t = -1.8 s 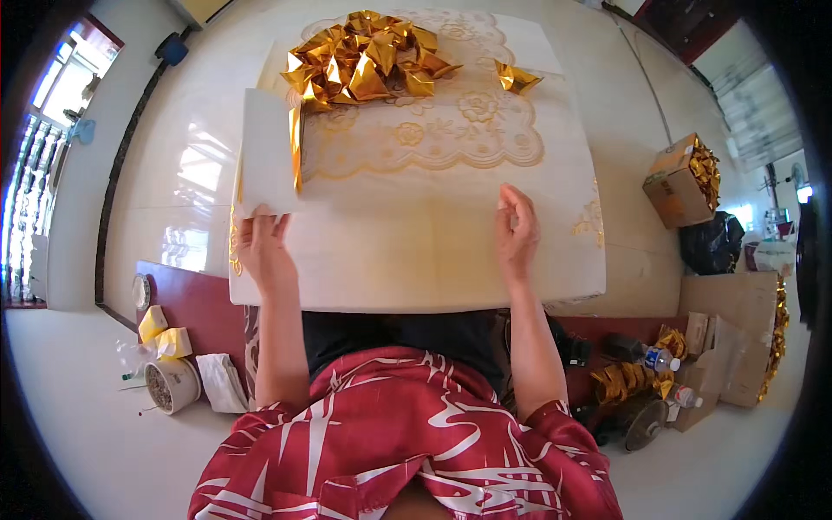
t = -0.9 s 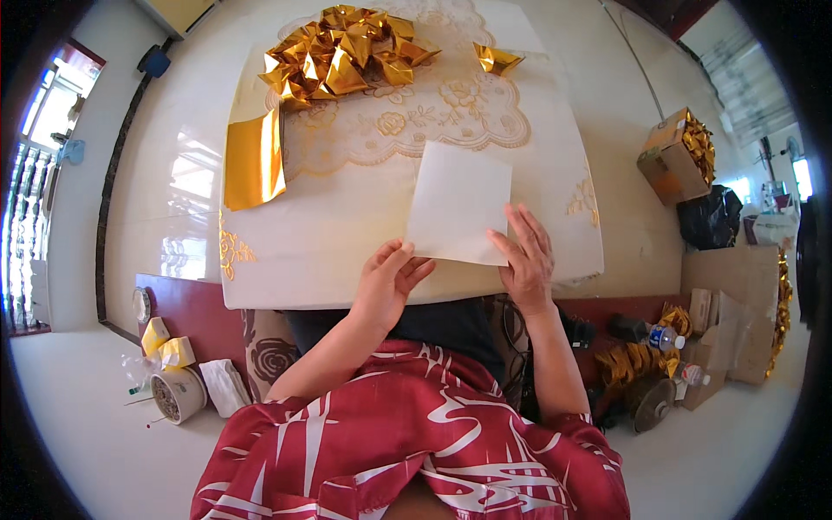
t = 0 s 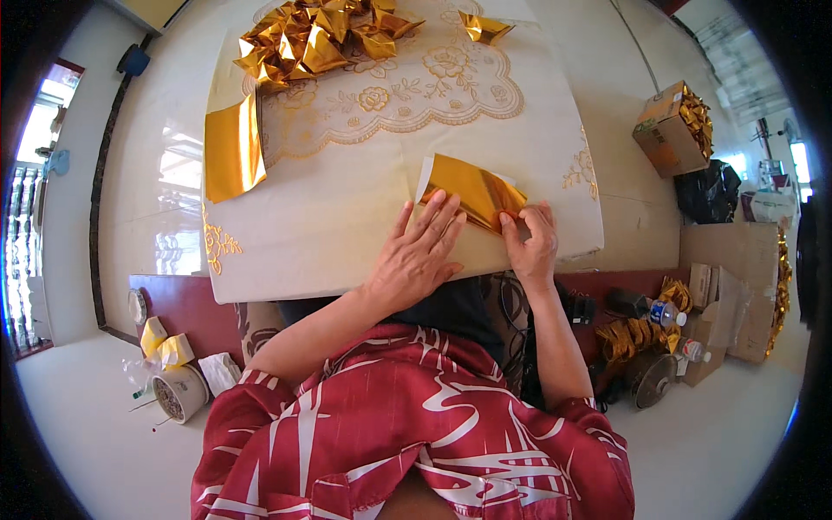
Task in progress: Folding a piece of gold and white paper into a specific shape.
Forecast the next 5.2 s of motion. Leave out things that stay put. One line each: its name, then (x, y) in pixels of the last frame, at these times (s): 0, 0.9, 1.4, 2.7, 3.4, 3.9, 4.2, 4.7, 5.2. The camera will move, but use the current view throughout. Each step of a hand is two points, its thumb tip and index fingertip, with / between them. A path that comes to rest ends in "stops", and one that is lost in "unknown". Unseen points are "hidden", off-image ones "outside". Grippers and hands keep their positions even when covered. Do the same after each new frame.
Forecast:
left hand: (455, 268)/(459, 216) (454, 265)/(453, 217) (453, 266)/(451, 220) (452, 264)/(452, 221) (459, 271)/(467, 227) (415, 241)/(421, 215) (417, 220)/(424, 208) (427, 204)/(425, 193) (430, 196)/(426, 184)
right hand: (502, 219)/(513, 216) (500, 217)/(501, 202) (499, 216)/(500, 205) (500, 254)/(501, 224) (500, 254)/(489, 236) (503, 252)/(492, 236) (502, 243)/(499, 227) (502, 222)/(504, 216) (502, 214)/(505, 204)

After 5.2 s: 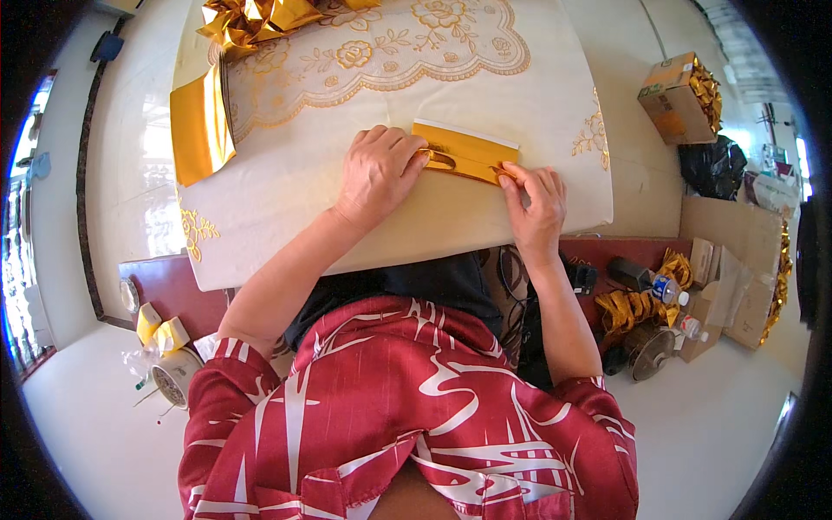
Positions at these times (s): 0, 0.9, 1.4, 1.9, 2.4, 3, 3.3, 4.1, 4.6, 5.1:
left hand: (421, 160)/(417, 146) (459, 207)/(468, 170) (472, 223)/(476, 169) (455, 212)/(461, 164) (426, 170)/(434, 152) (438, 144)/(440, 131) (440, 143)/(441, 129) (479, 197)/(471, 142) (460, 190)/(467, 139) (423, 178)/(417, 128)
right hand: (503, 180)/(506, 168) (500, 178)/(502, 166) (504, 188)/(505, 162) (483, 212)/(486, 177) (492, 185)/(492, 170) (506, 153)/(506, 146) (500, 153)/(504, 145) (504, 153)/(505, 139) (463, 196)/(472, 147) (503, 192)/(506, 154)

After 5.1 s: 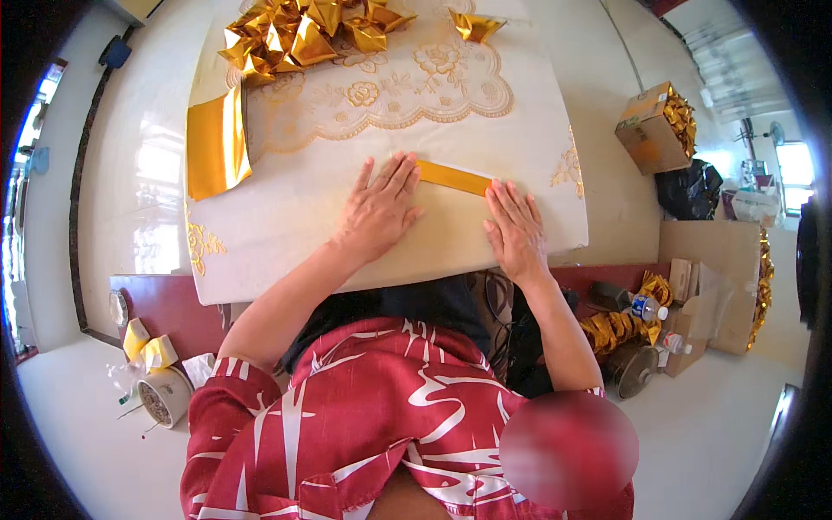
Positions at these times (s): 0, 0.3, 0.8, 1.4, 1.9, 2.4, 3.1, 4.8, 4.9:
gold and white paper sheet: (451, 178) (461, 183) (456, 179) (401, 165) (426, 190) (435, 188) stops
left hand: (416, 212)/(412, 167) (436, 215)/(431, 170) (446, 232)/(448, 188) (429, 204)/(413, 175) (400, 208)/(410, 183) (422, 215)/(424, 192) (401, 191)/(401, 182) (426, 164)/(429, 162) (424, 161)/(427, 158)
right hand: (487, 225)/(490, 190) (486, 217)/(487, 193) (495, 212)/(492, 192) (441, 240)/(440, 212) (454, 219)/(460, 194) (445, 210)/(449, 182) (453, 214)/(457, 183) (456, 244)/(446, 221) (455, 245)/(446, 223)

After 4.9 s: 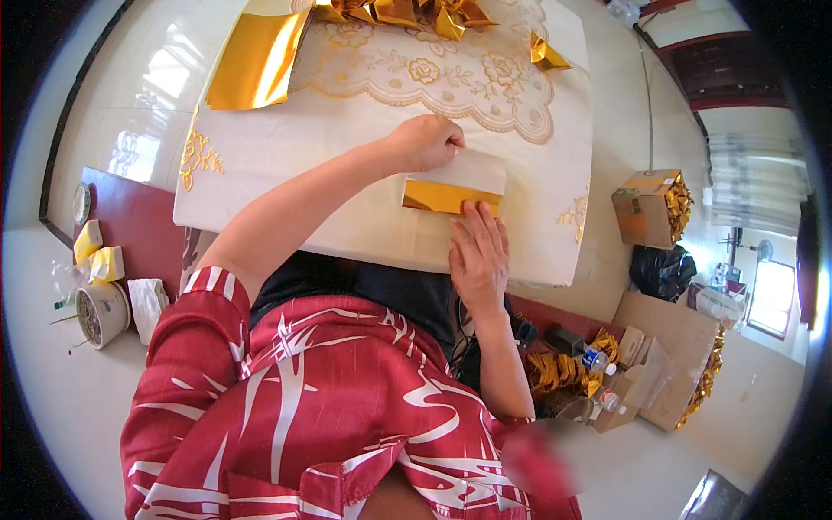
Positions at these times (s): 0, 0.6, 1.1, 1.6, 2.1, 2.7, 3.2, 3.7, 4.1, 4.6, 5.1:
gold and white paper sheet: (454, 186) (470, 202) (459, 205) (462, 194) (459, 198) (457, 196) (460, 190) (475, 193) stops
left hand: (456, 155)/(457, 154) (447, 196)/(460, 182) (421, 283)/(454, 264) (440, 232)/(459, 203) (436, 223)/(445, 205) (431, 246)/(446, 215) (435, 224)/(450, 204) (448, 232)/(456, 217) (438, 221)/(443, 209) (436, 206)/(432, 198) (439, 203)/(433, 197)
right hand: (456, 244)/(455, 220) (454, 254)/(450, 235) (461, 243)/(464, 221) (470, 230)/(478, 208) (477, 230)/(487, 211) (475, 228)/(483, 215) (496, 217)/(497, 207) (464, 231)/(470, 217) (461, 227)/(469, 220) (467, 212)/(474, 212) (467, 210)/(475, 209)

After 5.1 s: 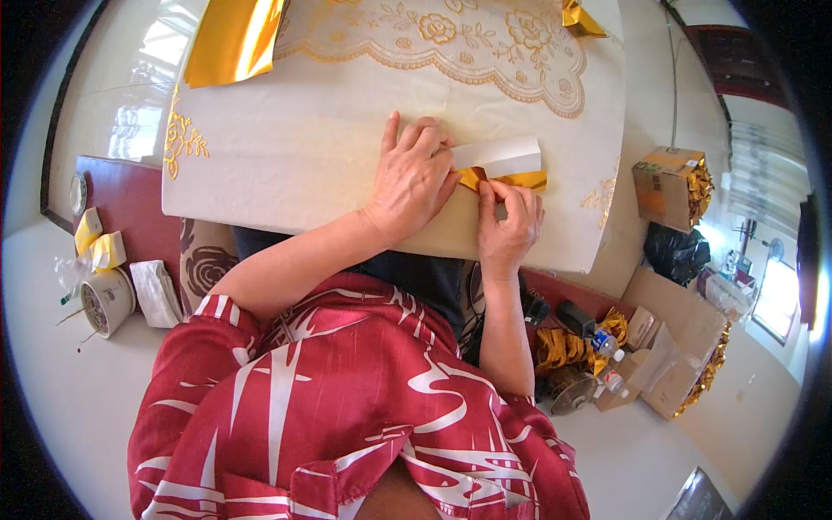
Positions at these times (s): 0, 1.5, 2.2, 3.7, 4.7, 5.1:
gold and white paper sheet: (493, 166) (493, 166) (492, 163) (494, 164) (493, 183) (491, 184)
left hand: (452, 177)/(446, 171) (460, 236)/(469, 188) (462, 231)/(469, 184) (468, 239)/(485, 199) (444, 246)/(479, 207) (448, 221)/(466, 208)
right hand: (484, 185)/(493, 185) (495, 221)/(484, 196) (507, 228)/(498, 200) (539, 210)/(532, 181) (480, 254)/(481, 228) (475, 250)/(484, 231)

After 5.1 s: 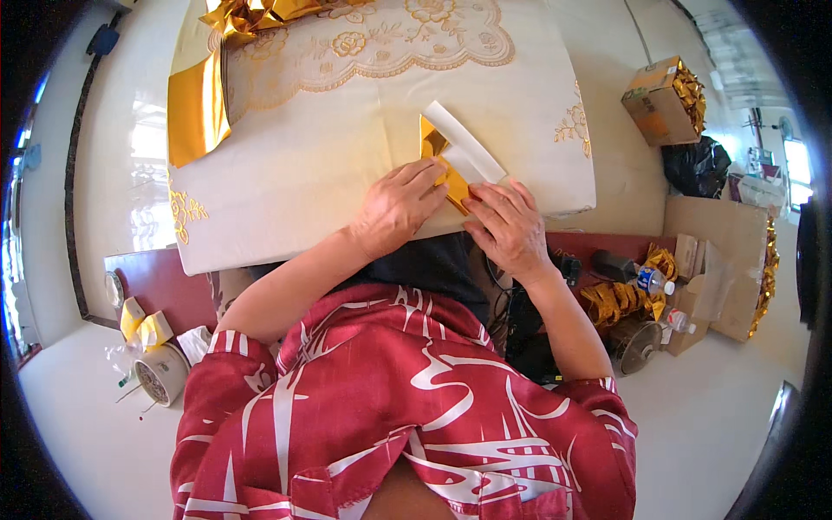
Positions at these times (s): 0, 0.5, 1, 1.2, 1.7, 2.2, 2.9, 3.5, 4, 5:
left hand: (432, 205)/(443, 186) (430, 206)/(441, 187) (436, 201)/(442, 187) (441, 195)/(441, 184) (452, 185)/(441, 180) (450, 185)/(444, 177) (449, 183)/(442, 178) (448, 182)/(453, 167) (449, 179)/(453, 166) (439, 166)/(447, 163)
right hand: (470, 224)/(469, 202) (468, 219)/(469, 200) (475, 207)/(479, 195) (476, 196)/(483, 190) (474, 183)/(488, 183) (473, 182)/(487, 182) (486, 217)/(481, 191) (457, 219)/(457, 189) (498, 217)/(494, 192) (430, 224)/(430, 195)

